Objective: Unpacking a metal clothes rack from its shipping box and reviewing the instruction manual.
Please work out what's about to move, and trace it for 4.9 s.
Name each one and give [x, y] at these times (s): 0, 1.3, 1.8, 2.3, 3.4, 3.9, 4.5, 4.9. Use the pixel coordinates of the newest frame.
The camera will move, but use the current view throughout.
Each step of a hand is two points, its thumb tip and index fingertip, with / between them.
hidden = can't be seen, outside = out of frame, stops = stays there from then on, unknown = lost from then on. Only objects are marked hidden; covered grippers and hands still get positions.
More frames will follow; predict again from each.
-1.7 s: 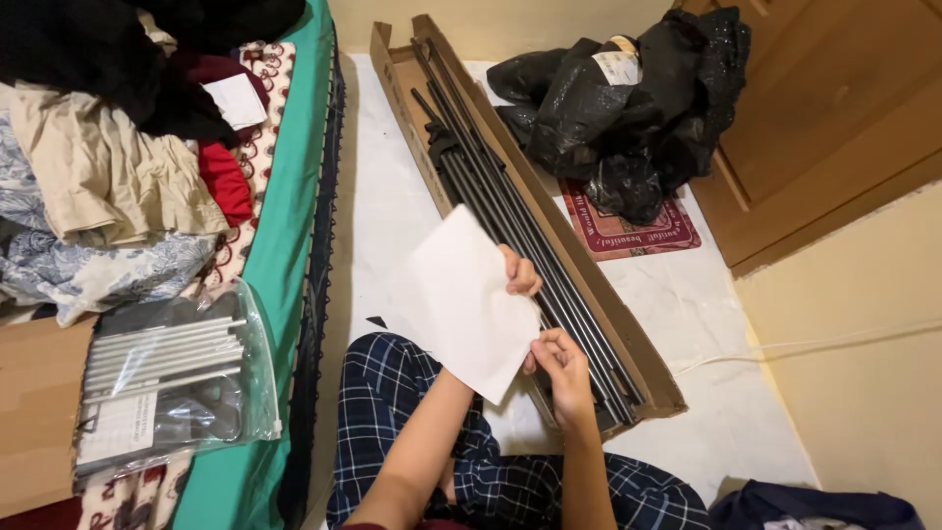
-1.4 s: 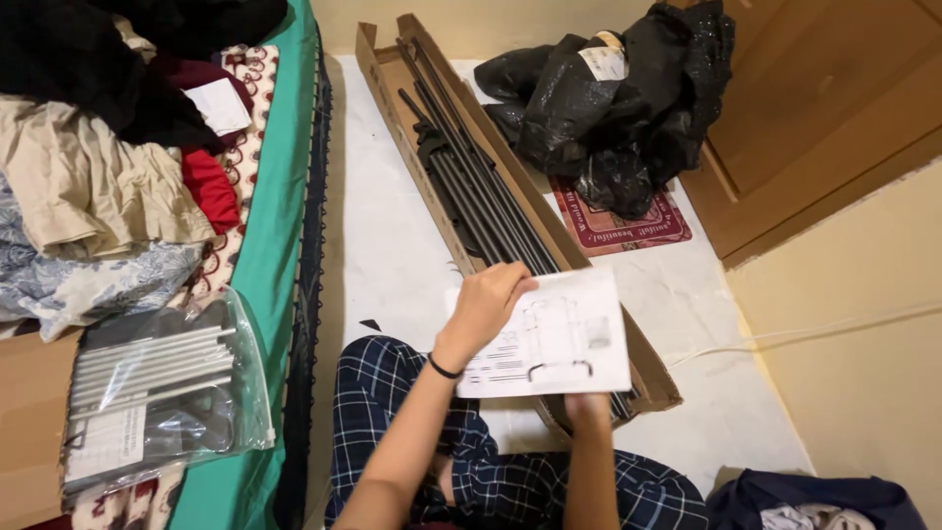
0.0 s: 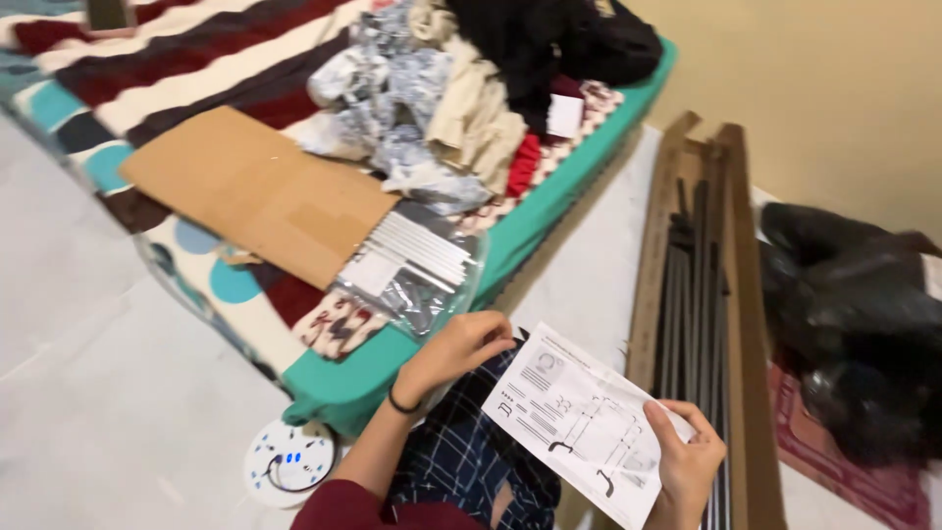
white instruction sheet: [584, 421] [662, 438] stops
cardboard-wrapped plastic bag of rack parts: [302, 218] [291, 192] [303, 167] [323, 183] [541, 337] [522, 349] stops
left hand: [511, 346]/[504, 337] [301, 236]/[255, 220] [312, 230]/[274, 204] [326, 235]/[289, 211] [594, 290]/[602, 295] [580, 277]/[576, 287] [570, 272]/[564, 288] [563, 275]/[559, 289]

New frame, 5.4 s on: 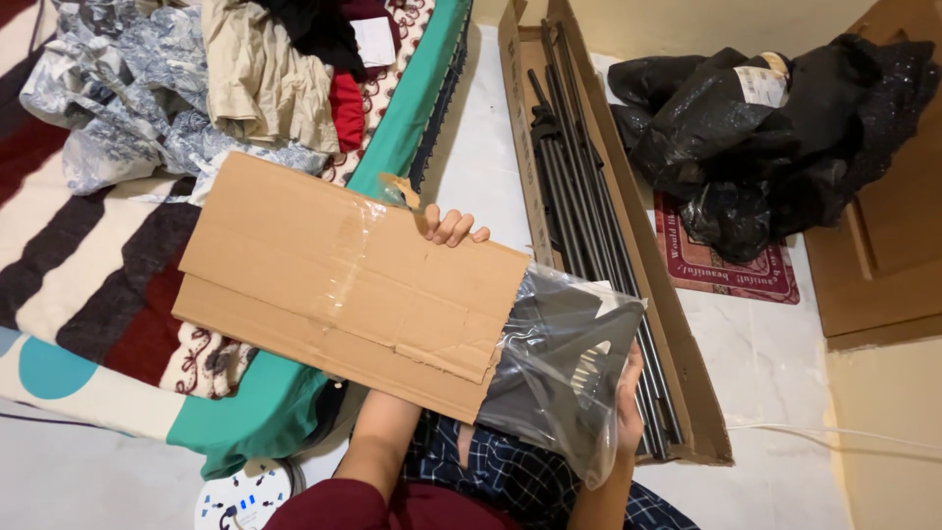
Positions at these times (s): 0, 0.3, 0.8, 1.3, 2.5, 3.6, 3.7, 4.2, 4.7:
white instruction sheet: [581, 350] [581, 350] [581, 350] [581, 350] [587, 342] [680, 332] [683, 334] [680, 347] [677, 353]
cardboard-wrapped plastic bag of rack parts: [406, 306] [372, 308] [290, 333] [155, 335] [357, 278] stops
left hand: [426, 225]/[426, 239] [411, 220]/[408, 236] [350, 310]/[376, 287] [278, 343]/[282, 335] [251, 346]/[227, 337] [591, 337]/[581, 298] [590, 342]/[579, 299] [587, 353]/[576, 303] [584, 358]/[575, 303]
right hand: [627, 380]/[628, 337] [563, 381]/[602, 330] [515, 351]/[540, 307] [423, 335]/[461, 287] [591, 389]/[593, 378] [696, 418]/[724, 393] [696, 418]/[728, 395] [701, 420]/[736, 396] [700, 427]/[744, 398]

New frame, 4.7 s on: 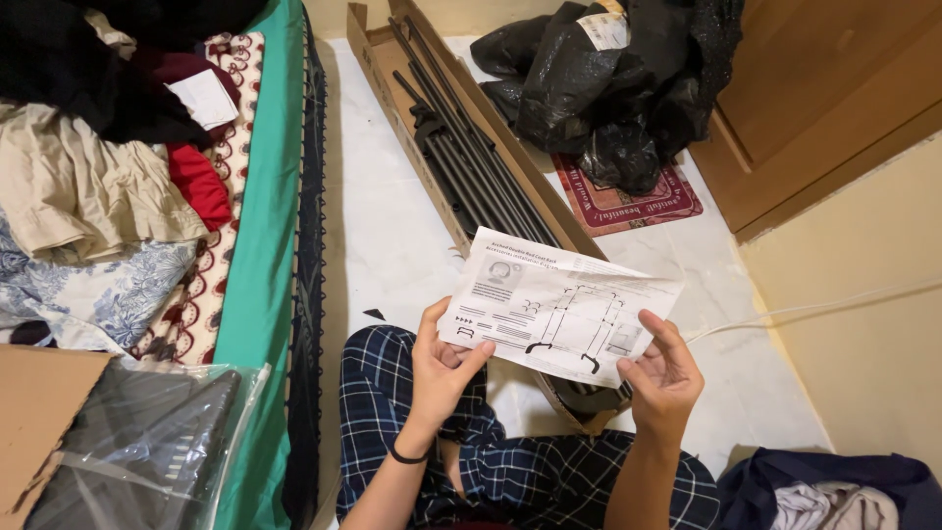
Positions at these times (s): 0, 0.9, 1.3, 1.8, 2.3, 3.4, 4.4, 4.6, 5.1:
white instruction sheet: [559, 308] [558, 324] [557, 335] [541, 346] [538, 350] [538, 348] [540, 342] stops
left hand: [490, 345]/[462, 296] [481, 341]/[469, 310] [476, 339]/[467, 312] [465, 331]/[467, 319] [461, 336]/[460, 315] [458, 334]/[459, 313] [461, 318]/[476, 320] stops
right hand: [620, 359]/[646, 314] [622, 364]/[647, 318] [623, 370]/[648, 322] [617, 377]/[631, 329] [613, 380]/[630, 330] [611, 375]/[627, 325] [629, 371]/[632, 308] stops

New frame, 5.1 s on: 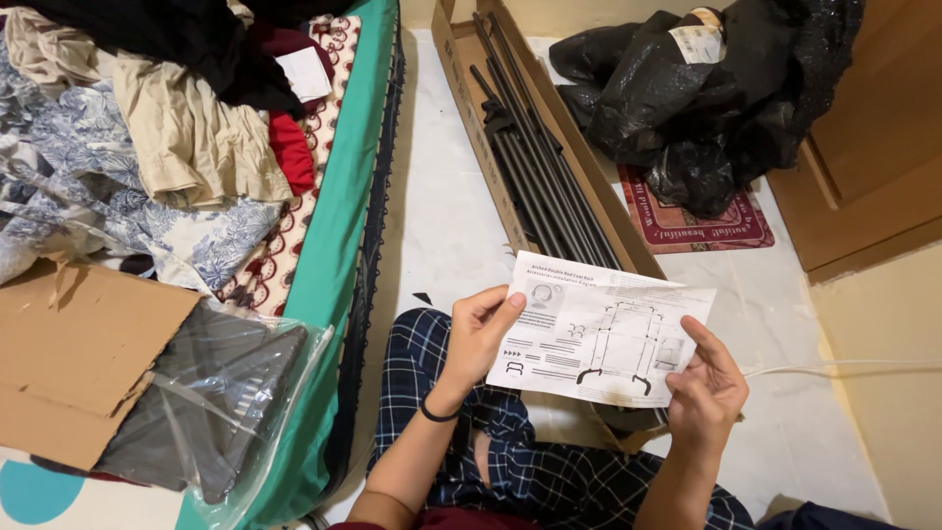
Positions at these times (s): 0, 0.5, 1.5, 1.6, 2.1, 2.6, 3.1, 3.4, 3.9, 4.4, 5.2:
white instruction sheet: [601, 328] [599, 327] [496, 334] [504, 341] [573, 374] [541, 397] [555, 393] [560, 387] [485, 284] [478, 272] [478, 260]
black curved corner connector with hook: hidden hidden hidden hidden hidden [594, 361] [608, 362] [626, 365] [649, 373] [660, 379] [650, 365]
left hand: [520, 299]/[536, 300] [521, 300]/[534, 300] [443, 322]/[448, 328] [453, 323]/[458, 330] [534, 342]/[537, 336] [506, 356]/[505, 356] [523, 350]/[521, 350] [529, 344]/[532, 342] [447, 287]/[449, 299] [446, 290]/[436, 287] [600, 409]/[622, 400]
right hand: [676, 380]/[693, 319] [672, 381]/[687, 321] [611, 391]/[628, 371] [593, 388]/[601, 371] [595, 386]/[601, 375] [597, 371]/[593, 363] [596, 375]/[612, 358] [610, 372]/[626, 354] [639, 371]/[650, 356] [656, 379]/[663, 366] [641, 357]/[646, 351]

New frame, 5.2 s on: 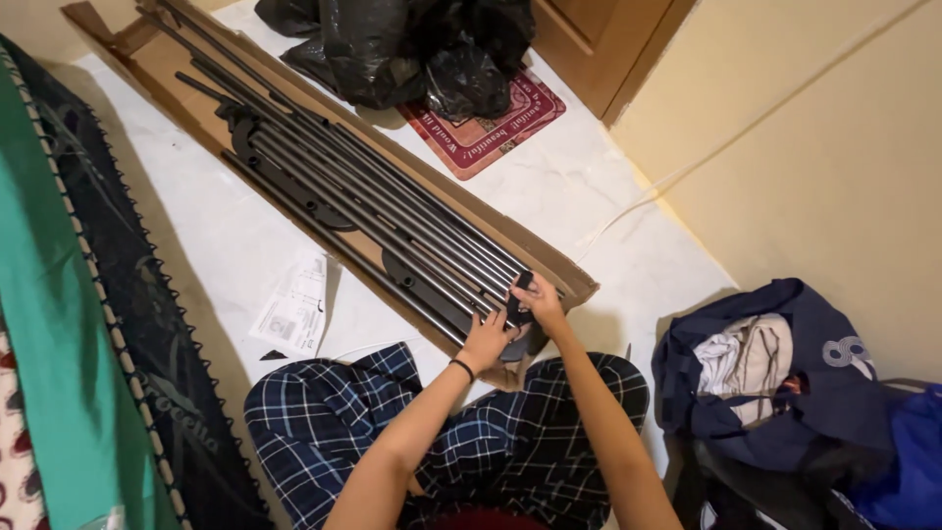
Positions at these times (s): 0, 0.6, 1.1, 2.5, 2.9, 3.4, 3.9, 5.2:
black curved corner connector with hook: [520, 296] [499, 279] [510, 267] [629, 276] [620, 283] [623, 289] [607, 313] [607, 313]
left hand: [505, 352]/[518, 333] [503, 345]/[518, 335] [500, 349]/[515, 334] [489, 340]/[498, 319] [491, 338]/[499, 315] [494, 336]/[497, 320] [483, 335]/[493, 316] [455, 308]/[451, 296]
right hand: [512, 289]/[513, 281] [482, 279]/[494, 269] [503, 250]/[514, 246] [672, 292]/[657, 291] [623, 292]/[643, 302] [664, 288]/[672, 296] [489, 294]/[494, 287] [479, 321]/[490, 287]

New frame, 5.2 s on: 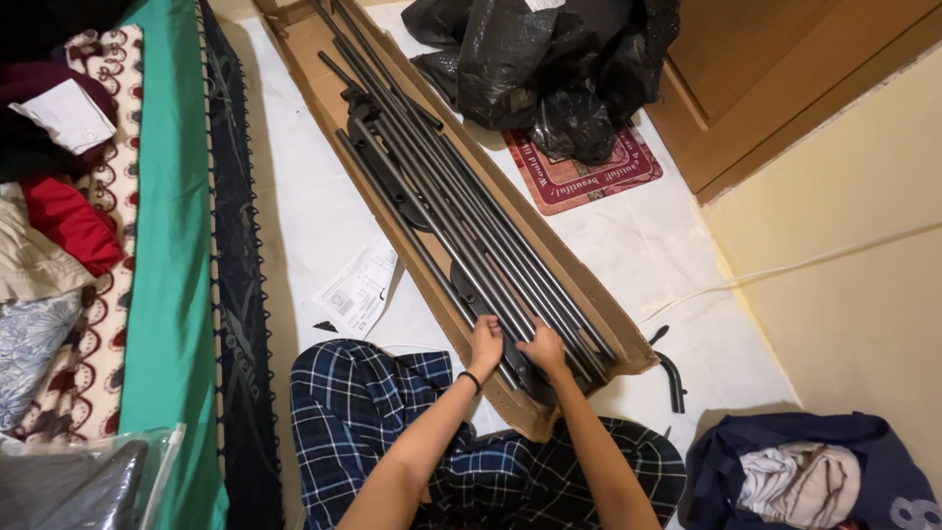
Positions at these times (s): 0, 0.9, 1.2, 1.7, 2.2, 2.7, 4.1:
bundle of long dark metal poles: [461, 236] [461, 237] [459, 238] [456, 228] [463, 220] [444, 183] [577, 188]
left hand: [497, 324]/[497, 311] [496, 299]/[501, 315] [482, 284]/[499, 300] [495, 272]/[515, 274] [517, 260]/[524, 233] [495, 220]/[499, 191] [599, 255]/[605, 225]
right hand: [516, 343]/[535, 314] [524, 348]/[545, 317] [524, 345]/[527, 326] [546, 373]/[547, 346] [549, 377]/[552, 341] [598, 333]/[575, 331] [559, 363]/[554, 339]

